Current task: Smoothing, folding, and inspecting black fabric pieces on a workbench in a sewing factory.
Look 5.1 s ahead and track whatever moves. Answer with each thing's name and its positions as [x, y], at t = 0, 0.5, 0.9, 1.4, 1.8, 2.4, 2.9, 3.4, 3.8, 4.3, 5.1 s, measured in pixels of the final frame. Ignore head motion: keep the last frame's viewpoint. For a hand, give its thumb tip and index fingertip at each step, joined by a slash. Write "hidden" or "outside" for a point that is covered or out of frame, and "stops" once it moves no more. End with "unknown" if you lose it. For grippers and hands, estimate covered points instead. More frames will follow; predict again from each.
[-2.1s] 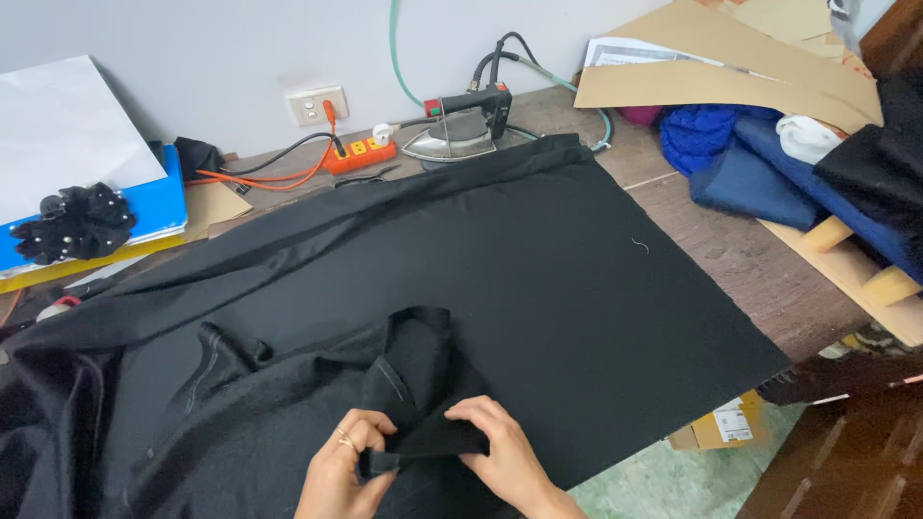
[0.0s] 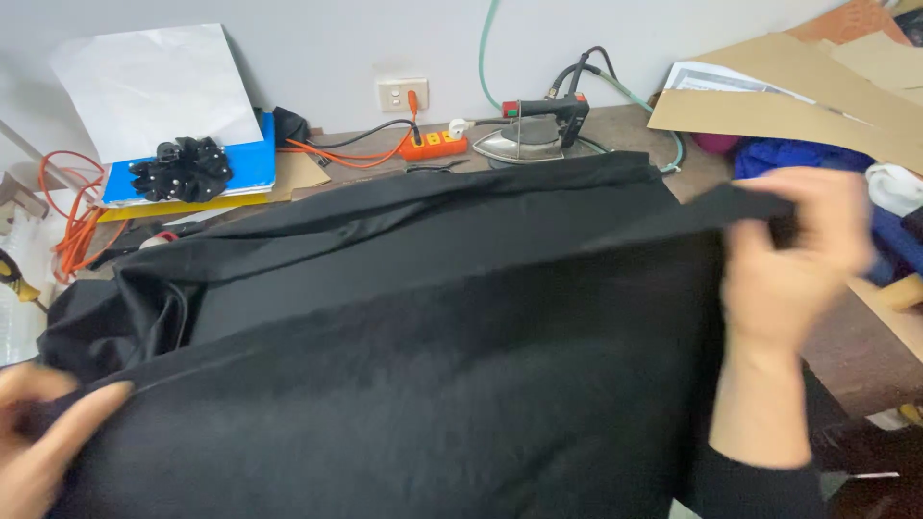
black fabric panel with chalk lines: [411, 389] [449, 416] [452, 419] [449, 430] stops
left hand: [126, 393]/[78, 415] [277, 410]/[263, 412] [254, 428]/[248, 419] [249, 435]/[248, 429] [223, 416]/[220, 410] [248, 433]/[245, 417] [254, 434]/[252, 416] stops
right hand: [748, 199]/[750, 187] [582, 301]/[578, 297] [576, 328]/[577, 313] [579, 337]/[581, 323] stops

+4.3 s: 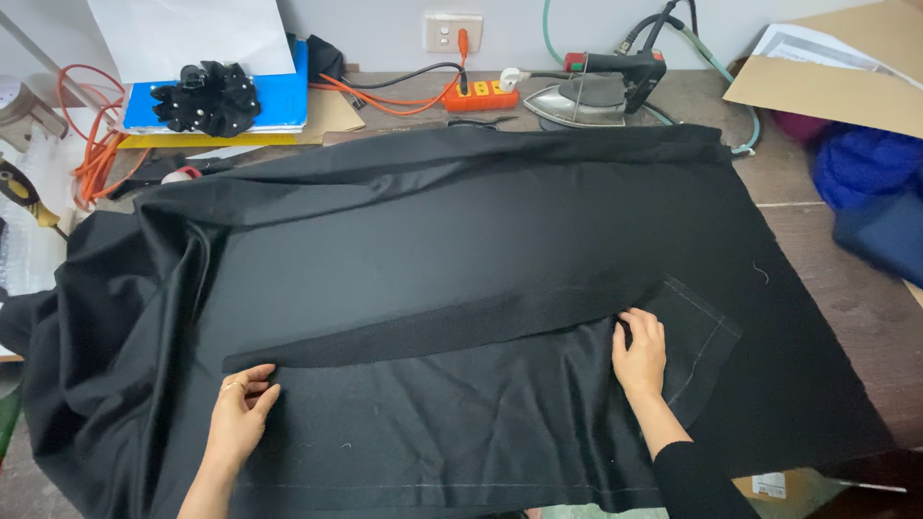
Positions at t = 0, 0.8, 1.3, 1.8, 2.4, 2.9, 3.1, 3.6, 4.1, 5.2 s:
left hand: [275, 389]/[273, 370] [276, 389]/[272, 369] [274, 388]/[273, 369] [274, 387]/[270, 369] [276, 381]/[267, 346] stops
right hand: [620, 326]/[619, 316] [620, 327]/[620, 316] [620, 326]/[619, 315] [619, 326]/[619, 315] [662, 311]/[661, 302] [706, 345]/[731, 343] [731, 326]/[744, 320] [751, 263]/[761, 256] [719, 353]/[723, 337] [845, 440]/[852, 445]

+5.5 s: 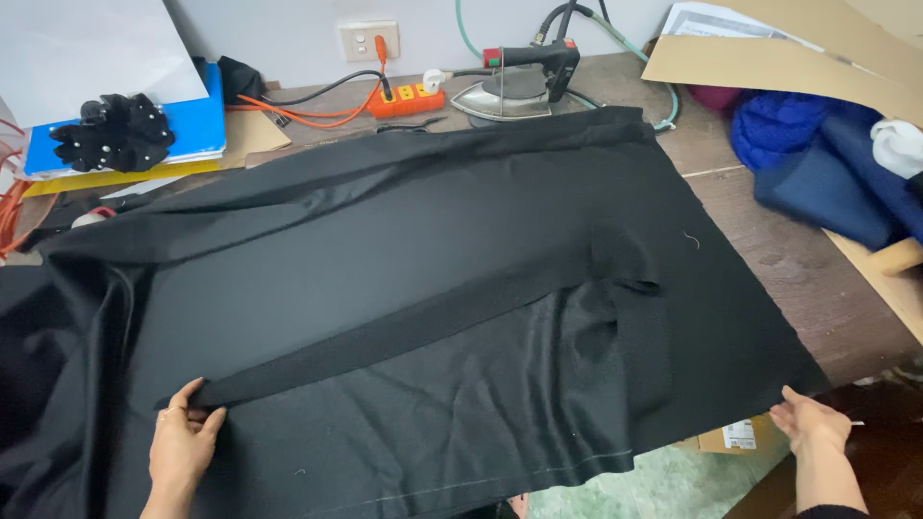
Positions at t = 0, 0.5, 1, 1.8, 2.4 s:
left hand: [220, 411]/[201, 382] [219, 414]/[202, 385] [190, 412]/[194, 396] [198, 447]/[155, 448] [204, 504]/[159, 502]
right hand: [781, 388]/[788, 399] [681, 333]/[695, 328] [664, 332]/[682, 323] [656, 279]/[659, 268] [619, 283]/[611, 274]

